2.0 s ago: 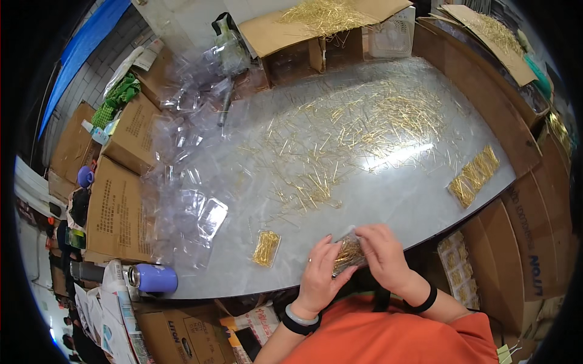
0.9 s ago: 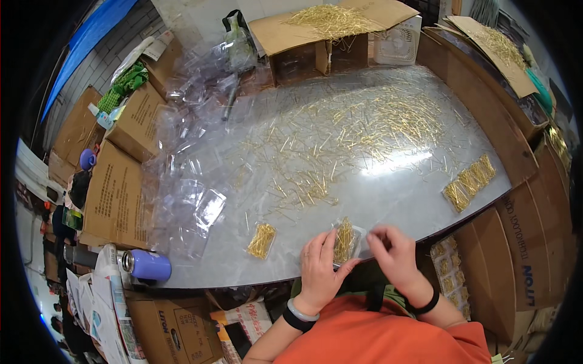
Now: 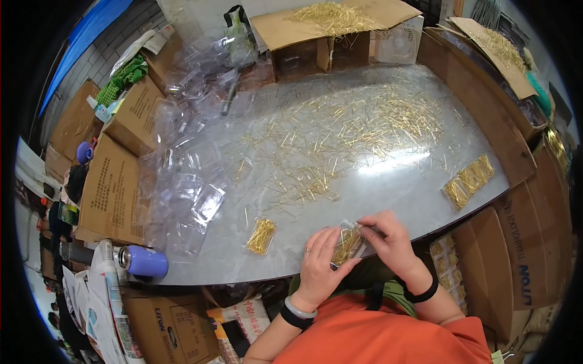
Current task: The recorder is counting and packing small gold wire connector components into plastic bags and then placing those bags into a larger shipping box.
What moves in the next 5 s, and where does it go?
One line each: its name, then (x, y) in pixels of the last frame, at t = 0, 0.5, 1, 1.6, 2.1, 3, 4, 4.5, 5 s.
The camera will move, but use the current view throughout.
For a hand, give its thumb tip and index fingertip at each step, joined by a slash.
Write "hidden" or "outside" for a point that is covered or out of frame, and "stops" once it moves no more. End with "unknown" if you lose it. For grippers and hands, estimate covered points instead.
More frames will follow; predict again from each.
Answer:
clear plastic tray of gold pins: (347, 244) (347, 246) (344, 248) (346, 246) (346, 246) (343, 247) (344, 247) (339, 248) (333, 250)
right hand: (364, 231)/(362, 223) (361, 228)/(358, 220) (356, 228)/(355, 220) (360, 226)/(354, 221) (362, 232)/(358, 222) (354, 234)/(352, 223) (353, 245)/(349, 231) (348, 254)/(343, 231) (334, 270)/(331, 239)

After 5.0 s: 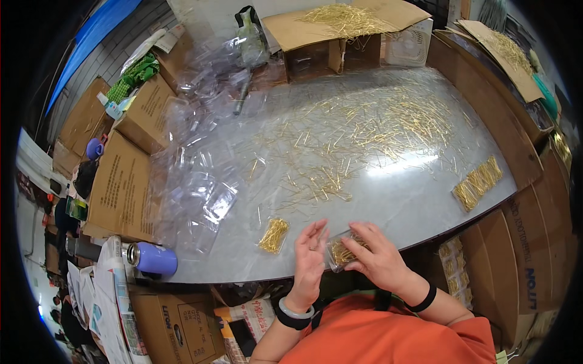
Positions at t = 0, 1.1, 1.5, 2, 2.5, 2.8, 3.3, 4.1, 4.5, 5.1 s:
clear plastic tray of gold pins: (344, 250) (317, 242) (303, 230) (304, 229) (316, 232) (309, 225) (303, 215) stops
small bunch of gold pins: (324, 182) (350, 204) (369, 193) (372, 203) (380, 197) (380, 199) (372, 203) (353, 224) (353, 233) (370, 232)
left hand: (325, 259)/(311, 219) (324, 260)/(320, 236) (306, 252)/(303, 227) (315, 245)/(298, 218) (319, 252)/(311, 226) (316, 248)/(308, 226) (359, 253)/(355, 227) (342, 255)/(327, 228) (357, 255)/(345, 218) (361, 247)/(363, 224)
right hand: (346, 270)/(343, 239) (373, 227)/(360, 213) (365, 238)/(365, 207) (368, 235)/(364, 218) (332, 245)/(329, 219) (371, 239)/(371, 219) (374, 226)/(372, 201) (360, 246)/(361, 222) (362, 254)/(356, 228) (378, 227)/(381, 212)

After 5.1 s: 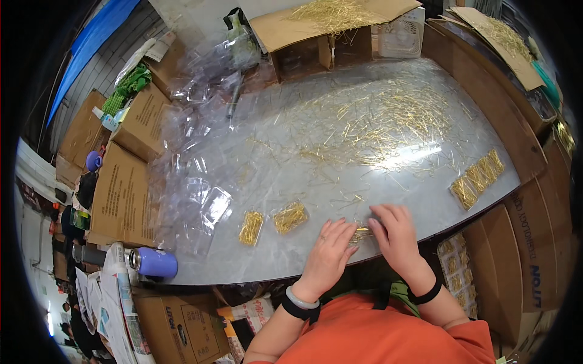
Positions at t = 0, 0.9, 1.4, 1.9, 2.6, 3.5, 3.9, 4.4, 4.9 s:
small bunch of gold pins: (361, 233) (355, 240) (351, 240) (359, 239) (356, 236) (357, 236) (353, 236) (349, 240) (333, 241)
left hand: (354, 248)/(355, 224) (356, 250)/(354, 222) (350, 247)/(338, 214) (354, 249)/(352, 223) (354, 248)/(351, 224) (345, 249)/(351, 220) (341, 247)/(346, 218) (339, 251)/(335, 212) (328, 254)/(318, 226)
right hand: (370, 227)/(373, 212) (360, 239)/(360, 228) (357, 260)/(349, 223) (365, 248)/(360, 224) (367, 238)/(362, 227) (373, 245)/(365, 224) (366, 243)/(358, 223) (356, 243)/(352, 227) (355, 249)/(344, 232)

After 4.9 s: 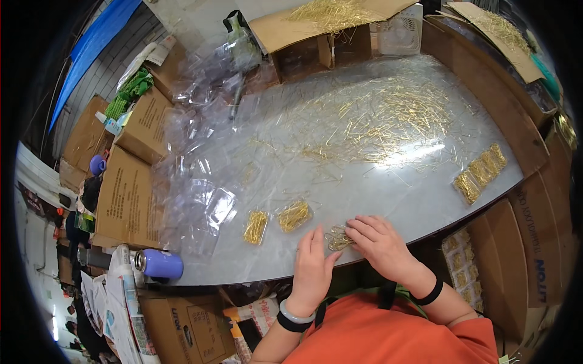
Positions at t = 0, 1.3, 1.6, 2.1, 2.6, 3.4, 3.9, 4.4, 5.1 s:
clear plastic tray of gold pins: (294, 216) (294, 216) (294, 216) (297, 212) (341, 217) (354, 280) (343, 276) (348, 233) (353, 238)
small bunch of gold pins: (338, 238) hidden (346, 237) (349, 237) (355, 237) (347, 243) hidden hidden hidden
left hand: (333, 251)/(322, 223) (346, 246)/(345, 217) (332, 247)/(330, 224) (285, 229)/(287, 233) (329, 235)/(335, 236) (335, 290)/(339, 293) (331, 286)/(333, 288) (349, 244)/(332, 219) (353, 250)/(343, 226)
right hand: (360, 246)/(349, 229) (363, 243)/(353, 224) (365, 243)/(357, 227) (368, 242)/(359, 227) (370, 241)/(361, 226) (362, 250)/(353, 235) (358, 273)/(347, 261) (371, 223)/(365, 206) (368, 233)/(357, 219)

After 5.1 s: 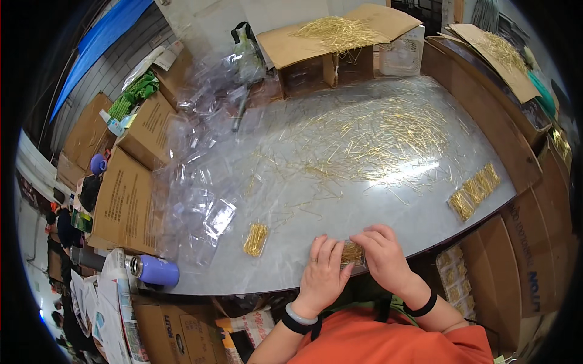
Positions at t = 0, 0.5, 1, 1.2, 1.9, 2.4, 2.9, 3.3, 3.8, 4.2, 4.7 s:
clear plastic tray of gold pins: (352, 253) (352, 253) (349, 253) (348, 255) (348, 255) (350, 254) (342, 256) (331, 259) (351, 246) (362, 245) (436, 208)
left hand: (350, 265)/(342, 241) (350, 265)/(344, 242) (348, 264)/(340, 242) (349, 265)/(340, 240) (347, 270)/(339, 239) (345, 267)/(342, 240) (345, 274)/(328, 228) (313, 262)/(300, 220) (349, 273)/(332, 242) (357, 267)/(347, 236) (358, 269)/(346, 239)
right hand: (366, 248)/(356, 235) (367, 243)/(366, 233) (358, 259)/(359, 243) (354, 250)/(358, 234) (352, 258)/(357, 233) (341, 275)/(354, 229) (344, 261)/(345, 235) (333, 277)/(332, 246) (350, 265)/(355, 235) (360, 264)/(366, 237) (427, 223)/(443, 202)

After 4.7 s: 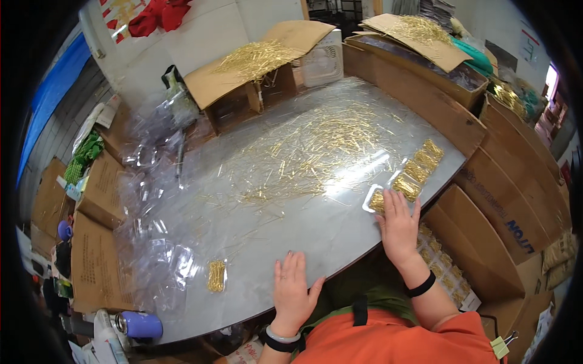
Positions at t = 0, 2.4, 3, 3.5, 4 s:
small bunch of gold pins: hidden (292, 242) (300, 254) (297, 261) (303, 269)
left hand: (321, 279)/(300, 254) (297, 285)/(285, 267) (298, 279)/(282, 257) (305, 279)/(287, 265) (305, 282)/(302, 271)
right hand: (378, 217)/(387, 192) (314, 263)/(304, 255) (324, 261)/(319, 251) (330, 255)/(326, 243) (317, 258)/(312, 247)

